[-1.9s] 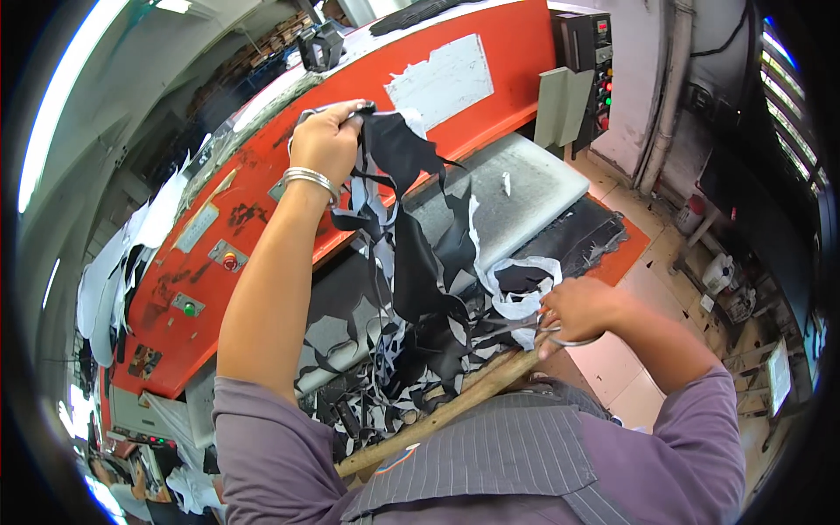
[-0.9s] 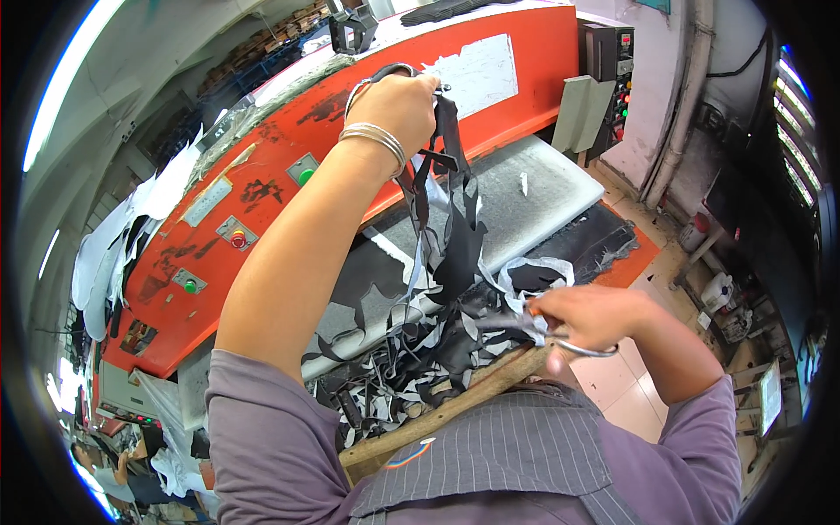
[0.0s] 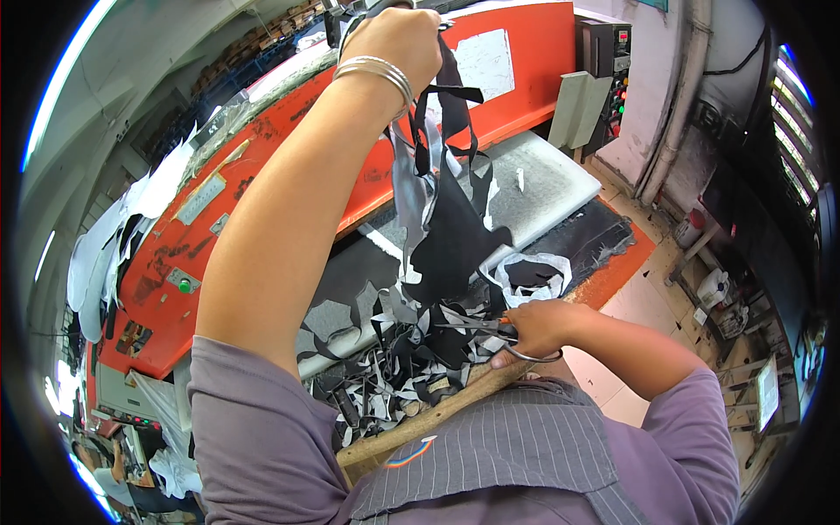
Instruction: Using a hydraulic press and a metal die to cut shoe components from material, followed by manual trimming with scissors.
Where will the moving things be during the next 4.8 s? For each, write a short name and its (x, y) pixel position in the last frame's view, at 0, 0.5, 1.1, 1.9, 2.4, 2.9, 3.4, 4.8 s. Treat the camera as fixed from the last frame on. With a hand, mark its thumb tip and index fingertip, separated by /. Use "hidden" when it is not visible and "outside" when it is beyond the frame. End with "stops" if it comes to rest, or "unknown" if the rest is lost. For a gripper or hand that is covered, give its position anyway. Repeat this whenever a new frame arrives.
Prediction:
black and white leather offcut bunch: (444, 197) (451, 191) (441, 183) (439, 167) (424, 164) (357, 141) (189, 273) (646, 425)
metal scissors: (496, 331) (472, 323) (426, 303) (458, 305) (562, 268) (471, 279) (505, 234) (455, 450)
left hand: (423, 30)/(427, 18) (435, 21)/(439, 10) (440, 18)/(440, 11) outside/(394, 11) outside (252, 14)/(253, 1) (89, 251)/(88, 227) (655, 439)/(650, 444)
right hand: (495, 369)/(518, 326) (460, 347)/(492, 322) (419, 331)/(450, 307) (458, 345)/(488, 310) (562, 313)/(574, 250) (484, 310)/(499, 273) (518, 254)/(523, 237) (468, 432)/(447, 443)

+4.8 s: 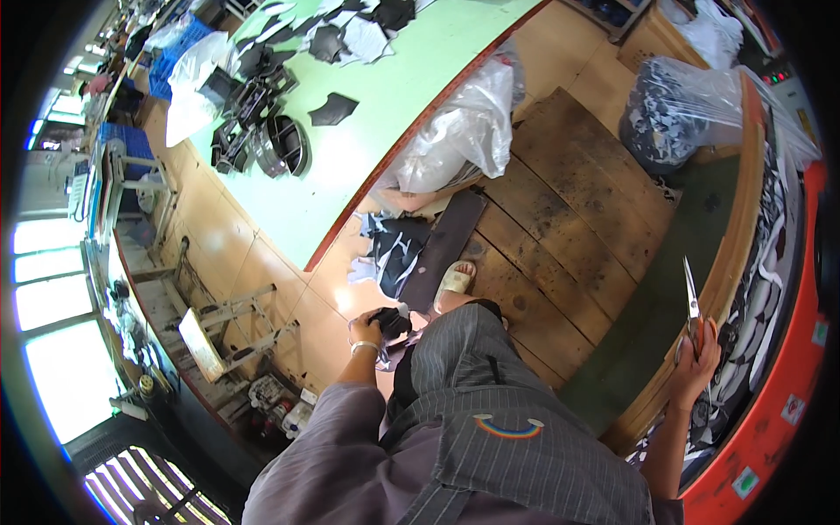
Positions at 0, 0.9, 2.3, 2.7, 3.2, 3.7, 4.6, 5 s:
black and white leather offcut bunch: (392, 324) (385, 235) hidden hidden hidden hidden hidden hidden
metal cutting die: hidden hidden (724, 299) (724, 299) (724, 299) (724, 299) (734, 292) (758, 310)
black leather sheet with white edges: (733, 359) (733, 359) (733, 359) (733, 359) (733, 359) (733, 359) (760, 329) (756, 326)
left hand: (378, 319)/(378, 309) (430, 325)/(430, 326) unknown

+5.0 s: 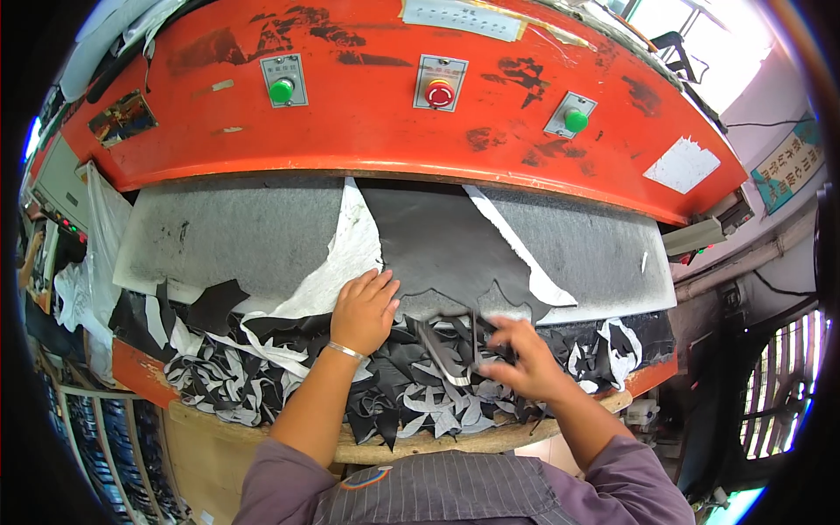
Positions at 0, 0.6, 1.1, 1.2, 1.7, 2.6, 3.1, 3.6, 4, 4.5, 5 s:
metal cutting die: (451, 346) (546, 271) (533, 269) (508, 262) (501, 246) (526, 249) (520, 251) (541, 305) (526, 289) (511, 273) (500, 261)
left hand: (395, 304)/(394, 284) (443, 293)/(435, 262) (447, 295)/(440, 263) (452, 299)/(443, 268) (494, 282)/(469, 246) (499, 279)/(477, 249) (502, 284)/(477, 255) (220, 234)/(235, 233) (409, 420)/(398, 423) (477, 453)/(464, 449) (483, 283)/(470, 266)
right hand: (482, 371)/(491, 342) (549, 295)/(565, 289) (539, 298)/(559, 264) (523, 288)/(540, 253) (515, 290)/(536, 252) (534, 288)/(548, 250) (530, 294)/(544, 255) (625, 244)/(641, 228) (531, 427)/(539, 404) (512, 453)/(510, 437) (518, 296)/(514, 259)

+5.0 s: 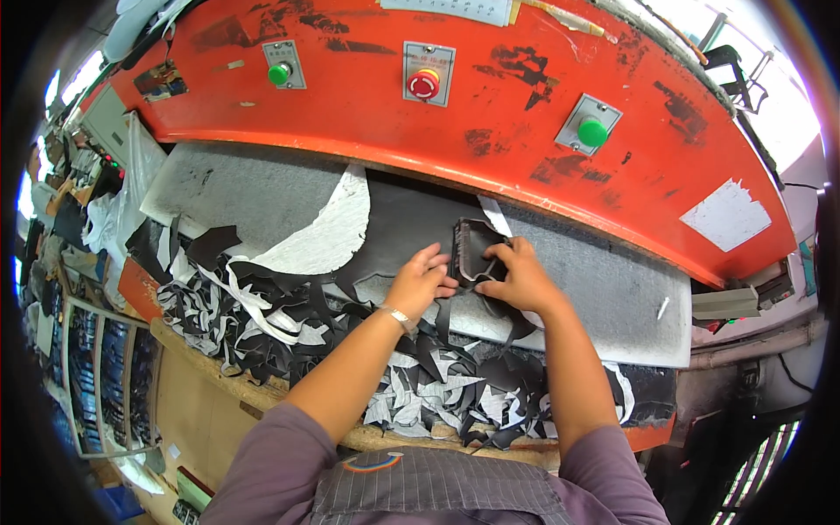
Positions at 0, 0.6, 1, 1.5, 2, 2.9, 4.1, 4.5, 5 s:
metal cutting die: (478, 253) (487, 259) (404, 229) (408, 225) (410, 217) (397, 229) (397, 229) (393, 210) (458, 208)
cut black leather shoe piece: hidden (471, 257) (358, 363) (350, 361) (350, 361) (350, 361) (234, 313) (232, 301) (232, 301)
left hand: (447, 267)/(443, 250) (469, 256)/(483, 259) (331, 330)/(330, 303) (367, 242)/(365, 204) (369, 232)/(368, 194) (241, 128)/(251, 131) (218, 298)/(214, 271) (369, 210)/(372, 186) (387, 237)/(388, 226)
right hand: (485, 292)/(492, 253) (504, 301)/(498, 270) (432, 255)/(419, 231) (438, 257)/(456, 231) (445, 249)/(458, 227) (614, 180)/(657, 170) (374, 444)/(377, 419) (418, 252)/(416, 203) (445, 254)/(466, 224)

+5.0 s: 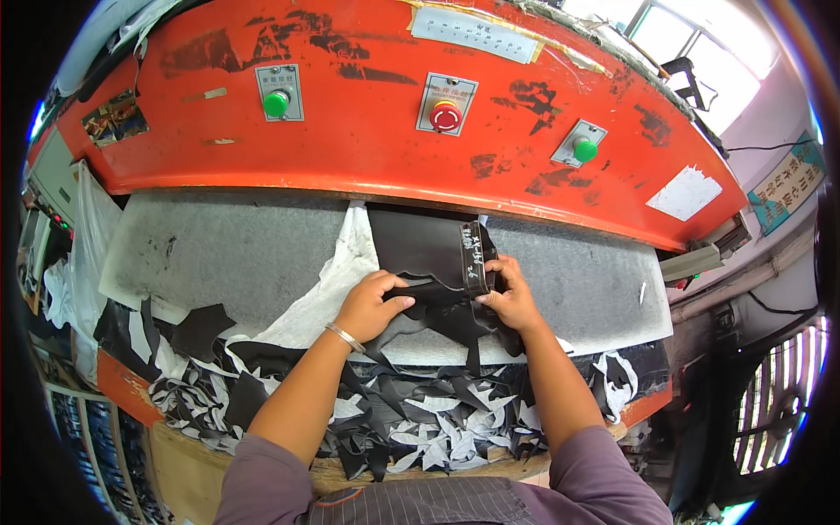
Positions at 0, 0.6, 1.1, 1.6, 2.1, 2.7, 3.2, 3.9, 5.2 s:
metal cutting die: (476, 257) (456, 251) (456, 251) (460, 247) (459, 244) (459, 242) (465, 268) hidden (497, 323)
black leather sheet with white edges: (413, 249) (413, 249) (394, 265) (406, 295) stops
cut black leather shoe piece: (423, 294) (257, 321) (255, 347) stops
left hand: (410, 301)/(404, 288) (281, 336)/(257, 296) (348, 377)/(342, 350) (416, 279)/(413, 227) (414, 276)/(414, 225) (416, 276)/(418, 230) (395, 277)/(391, 248) (410, 500)/(401, 493) (399, 444)/(396, 413)
right hand: (469, 303)/(482, 268) (461, 284)/(468, 250) (478, 292)/(497, 242) (476, 293)/(498, 245) (478, 291)/(499, 243) (483, 290)/(497, 252) (508, 293)/(539, 253) (451, 495)/(454, 467) (494, 334)/(485, 310)

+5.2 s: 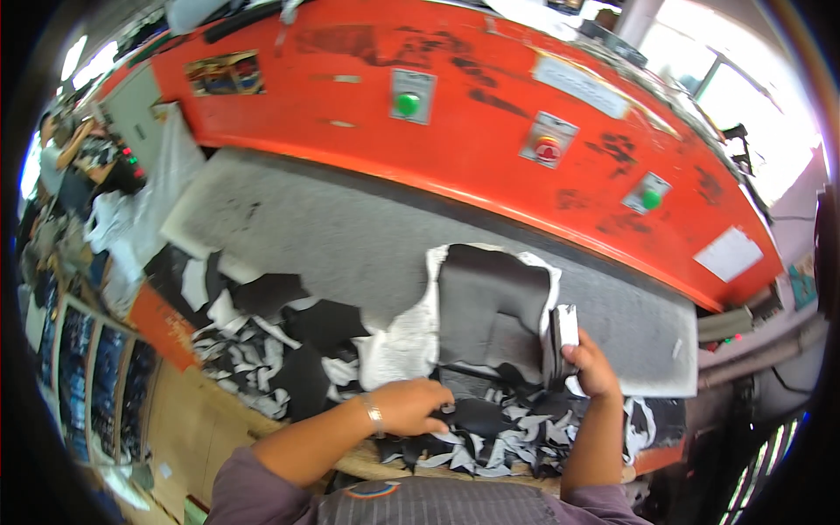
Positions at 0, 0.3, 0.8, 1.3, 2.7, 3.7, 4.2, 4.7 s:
metal cutting die: (562, 344) (541, 372) (545, 364) (594, 354) (476, 303) (483, 296) (476, 305) (478, 310)
black leather sheet with white edges: (483, 304) (483, 304) (483, 304) (483, 304) (483, 304) (483, 304) (483, 304) (507, 294)
cut leather shoe piece with grey backing: hidden hidden (522, 359) (383, 375) (393, 390) stops
left hand: (448, 427)/(453, 399) (534, 375)/(544, 326) (519, 354)/(527, 343) (366, 378)/(357, 352) (432, 327)/(440, 290) (435, 311)/(441, 272) (430, 320)/(439, 287) (435, 301)/(427, 280)
right hand: (563, 349)/(555, 330) (542, 390)/(542, 359) (549, 370)/(539, 357) (590, 362)/(593, 337) (504, 316)/(506, 288) (510, 312)/(519, 272) (502, 323)/(507, 294) (546, 299)/(577, 292)

